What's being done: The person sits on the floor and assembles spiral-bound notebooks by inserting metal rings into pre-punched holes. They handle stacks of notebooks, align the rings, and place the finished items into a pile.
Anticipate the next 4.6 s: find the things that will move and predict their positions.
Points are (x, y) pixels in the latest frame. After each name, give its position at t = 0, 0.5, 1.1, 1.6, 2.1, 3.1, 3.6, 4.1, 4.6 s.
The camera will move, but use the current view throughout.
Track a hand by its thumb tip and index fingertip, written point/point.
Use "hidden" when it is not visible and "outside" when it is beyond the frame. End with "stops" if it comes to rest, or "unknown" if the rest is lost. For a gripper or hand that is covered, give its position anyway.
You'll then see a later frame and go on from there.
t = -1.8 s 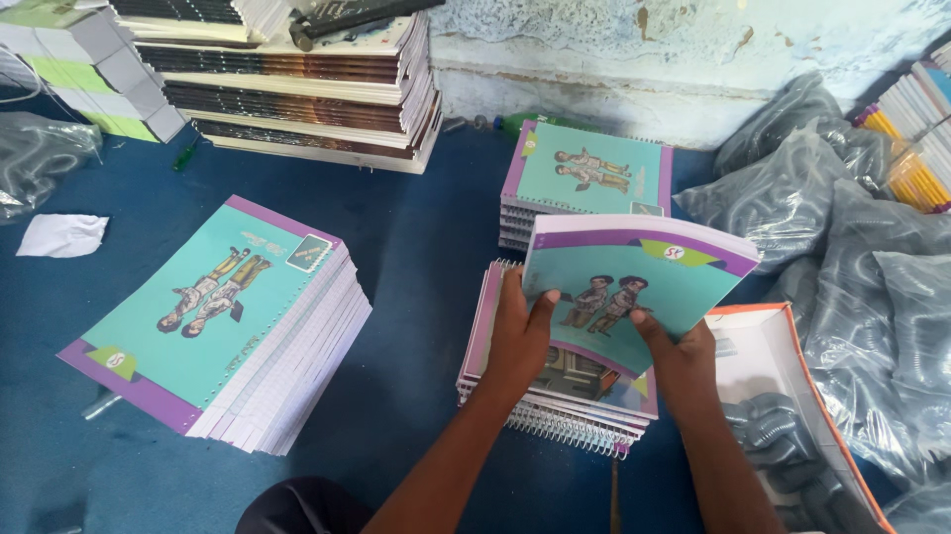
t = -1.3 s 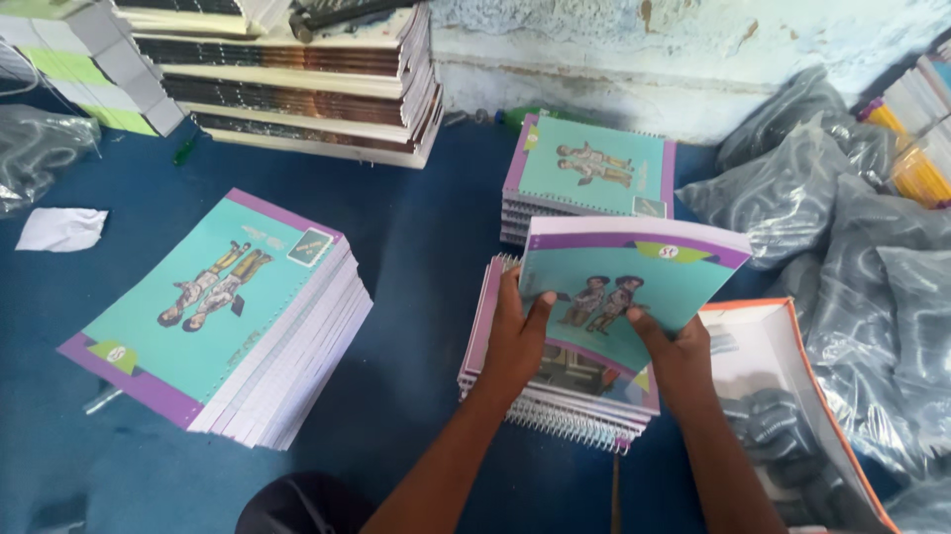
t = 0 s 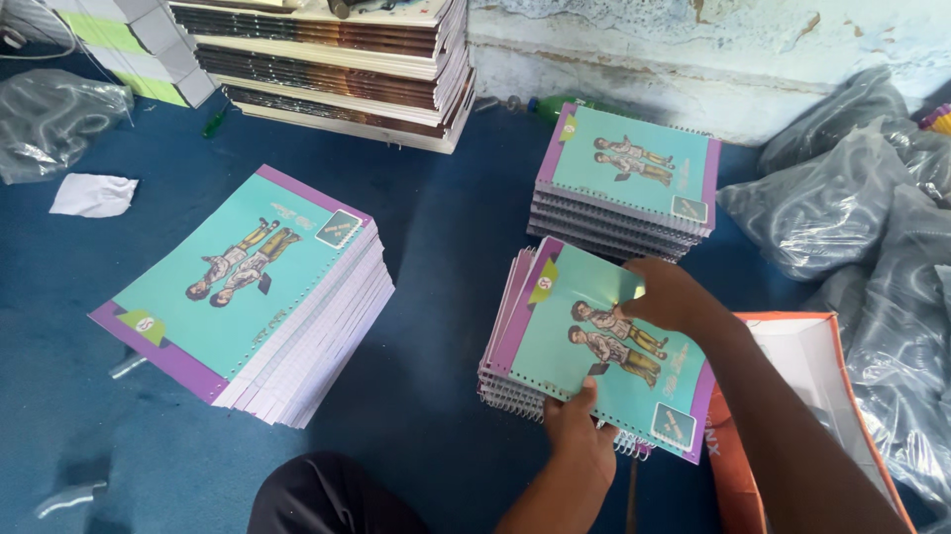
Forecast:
grey spiral binding coil: hidden hidden hidden hidden hidden (795, 392) (679, 458) (584, 490) (565, 501)
left hand: (592, 383)/(571, 373) (589, 393)/(567, 382) (587, 393)/(575, 383) (600, 450)/(598, 439) (628, 466)/(626, 469) (644, 470)/(650, 478) (668, 482)/(651, 434) (592, 509)/(588, 469) (556, 515)/(547, 489)
right hand: (623, 314)/(629, 266) (605, 320)/(600, 277) (600, 326)/(598, 281) (725, 332)/(746, 311) (785, 420)/(806, 414) (826, 418)/(824, 411) (719, 489)/(713, 476) (627, 508)/(615, 495) (599, 526)/(587, 514)

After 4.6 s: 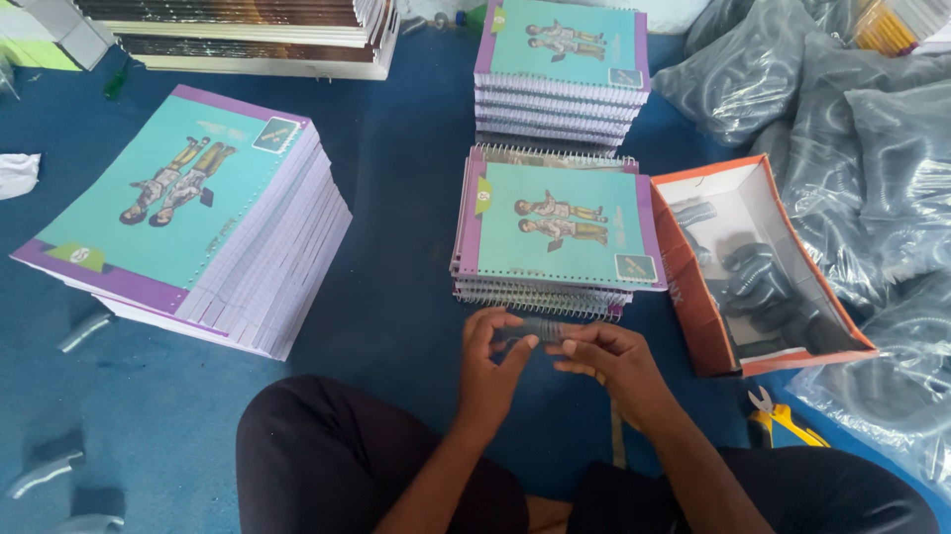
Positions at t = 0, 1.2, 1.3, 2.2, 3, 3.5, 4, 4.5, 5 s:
left hand: (532, 340)/(520, 322) (529, 349)/(528, 343) (528, 348)/(529, 345) (464, 320)/(459, 323) (406, 310)/(405, 312) (510, 344)/(506, 349) (434, 318)/(432, 320) (411, 310)/(410, 312) (489, 340)/(487, 345)
right hand: (572, 342)/(560, 338) (568, 340)/(557, 343) (576, 336)/(566, 340) (633, 321)/(629, 330) (687, 322)/(688, 328) (590, 337)/(589, 348) (666, 317)/(663, 324) (667, 323)/(667, 332) (568, 342)/(566, 344)

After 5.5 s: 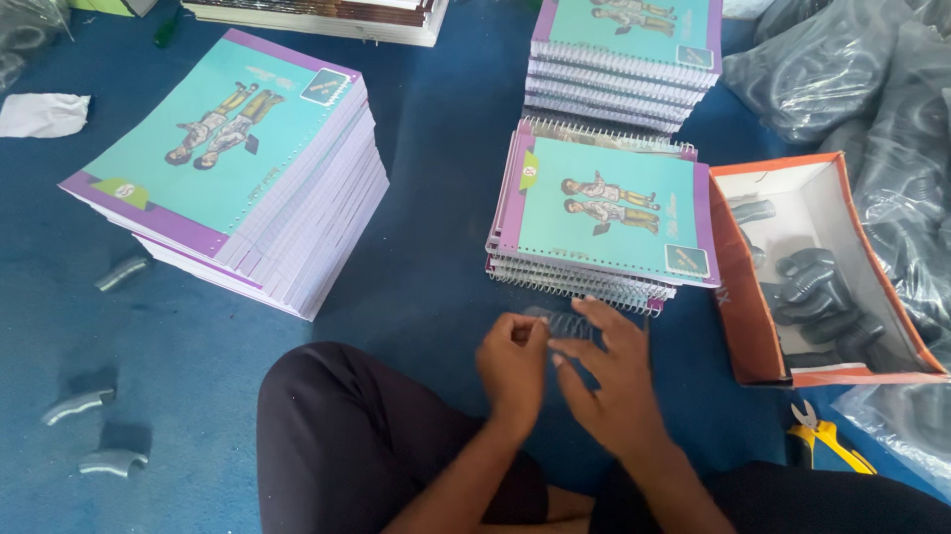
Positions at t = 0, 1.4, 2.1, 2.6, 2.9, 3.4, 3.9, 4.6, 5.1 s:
grey spiral binding coil: (562, 323) (566, 313) (574, 326) (565, 310) (565, 301) (568, 299) (563, 320) (557, 323) (565, 316)
left hand: (541, 321)/(537, 324) (549, 321)/(546, 310) (542, 324)/(550, 314) (508, 302)/(504, 304) (461, 287)/(460, 288) (467, 287)/(465, 285) (544, 326)/(538, 326) (573, 344)/(564, 344) (548, 323)/(547, 311)
right hand: (565, 358)/(560, 341) (586, 333)/(579, 340) (593, 333)/(586, 340) (624, 324)/(611, 321) (665, 315)/(660, 307) (667, 316)/(657, 302) (587, 330)/(597, 320) (577, 333)/(571, 330) (588, 331)/(575, 332)

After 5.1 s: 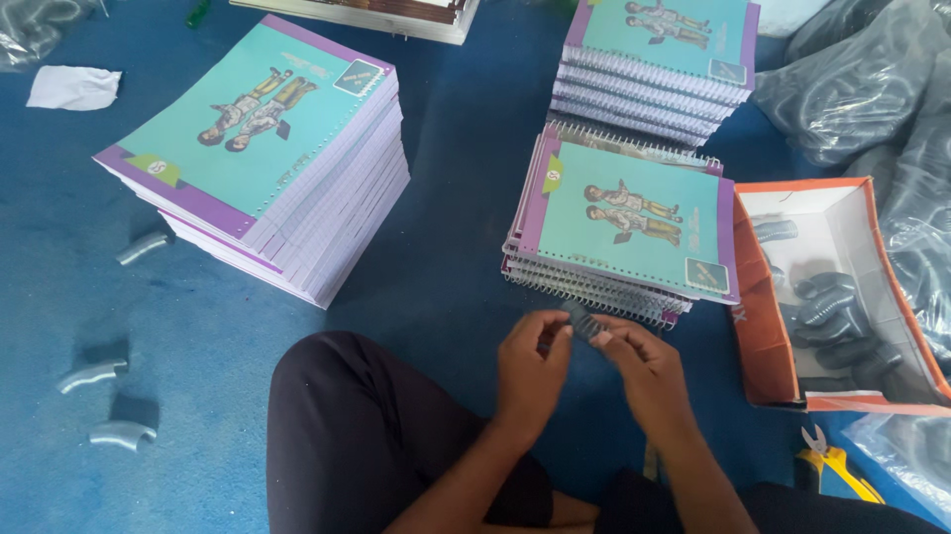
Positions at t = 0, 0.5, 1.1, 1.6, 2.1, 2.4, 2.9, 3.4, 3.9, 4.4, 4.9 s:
grey spiral binding coil: (584, 322) (591, 329) (589, 331) (591, 312) (581, 300) (584, 298) (588, 323) (567, 327) (589, 324) (611, 341) (625, 326)
left hand: (567, 327)/(566, 316) (564, 324)/(560, 299) (567, 327)/(562, 316) (515, 295)/(509, 302) (447, 271)/(444, 278) (436, 269)/(434, 277) (551, 317)/(540, 321) (576, 341)/(565, 344) (593, 353)/(590, 338) (587, 343)/(586, 333) (553, 318)/(555, 316)
right hand: (606, 339)/(592, 339) (611, 340)/(598, 347) (611, 345)/(601, 355) (667, 329)/(653, 316) (748, 330)/(736, 325) (766, 326)/(754, 309) (631, 335)/(629, 338) (586, 340)/(588, 330) (602, 332)/(594, 327) (632, 332)/(617, 339) (689, 328)/(673, 334)

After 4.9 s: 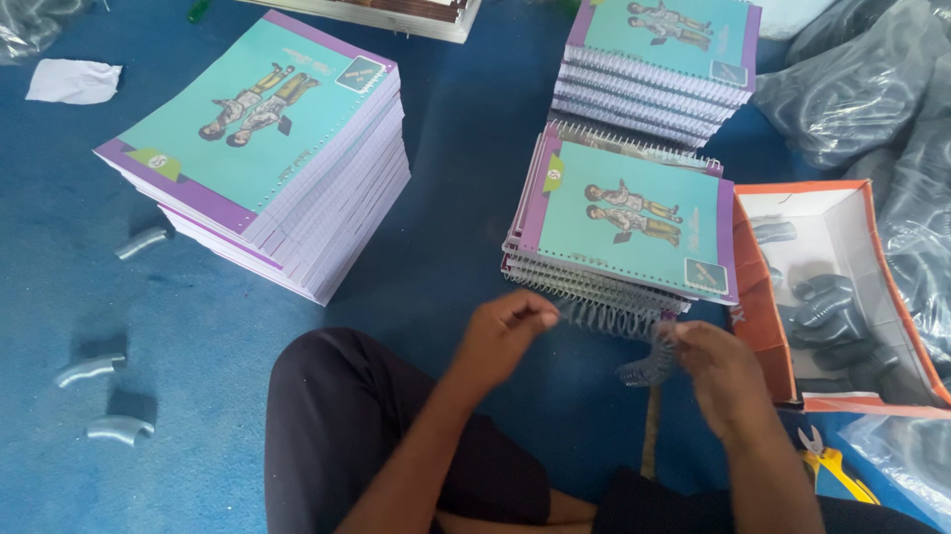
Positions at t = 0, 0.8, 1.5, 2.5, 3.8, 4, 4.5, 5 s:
grey spiral binding coil: (624, 326) (588, 304) (574, 315) (552, 302) (552, 322) (549, 328) (543, 310) (493, 260)
left hand: (552, 318)/(555, 316) (346, 258)/(348, 259) (302, 275)/(311, 274) (457, 273)/(462, 275) (520, 331)/(534, 304) (512, 340)/(531, 310) (550, 345)/(551, 295) (497, 279)/(503, 248)
right hand: (687, 329)/(671, 335) (859, 353)/(848, 350) (883, 381)/(861, 362) (621, 321)/(613, 313) (614, 318)/(607, 307) (603, 328)/(606, 314) (565, 323)/(569, 315) (533, 266)/(527, 262)

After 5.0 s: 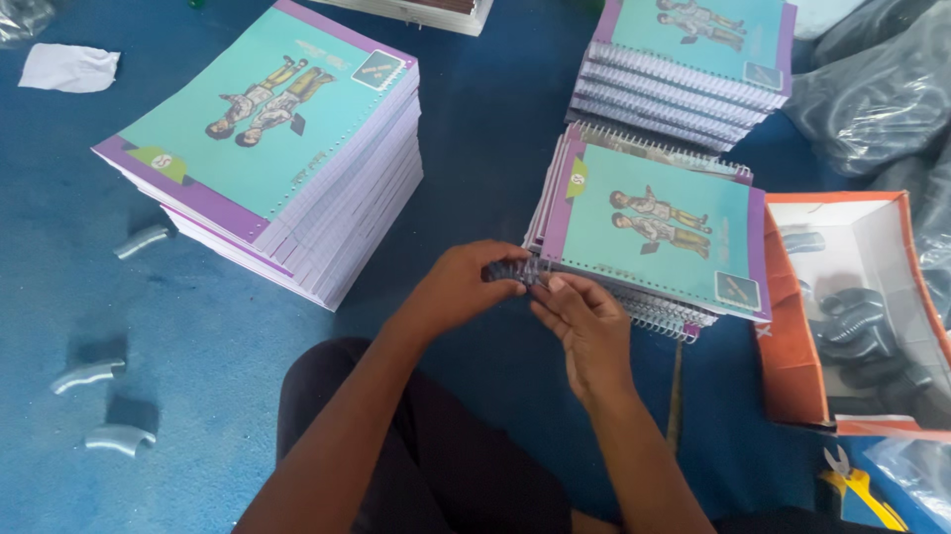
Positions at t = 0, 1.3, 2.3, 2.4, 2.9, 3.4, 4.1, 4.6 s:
left hand: (520, 293)/(526, 260) (523, 283)/(540, 263) (539, 242)/(541, 258) (538, 242)/(540, 259) (539, 238)/(541, 258) (529, 262)/(528, 246) (523, 279)/(526, 246) (521, 259)/(526, 259)
right hand: (558, 281)/(551, 275) (550, 265)/(541, 272) (550, 259)/(540, 263) (549, 259)/(540, 262) (552, 249)/(532, 262) (554, 246)/(533, 265) (545, 254)/(541, 262) (545, 264)/(540, 267)

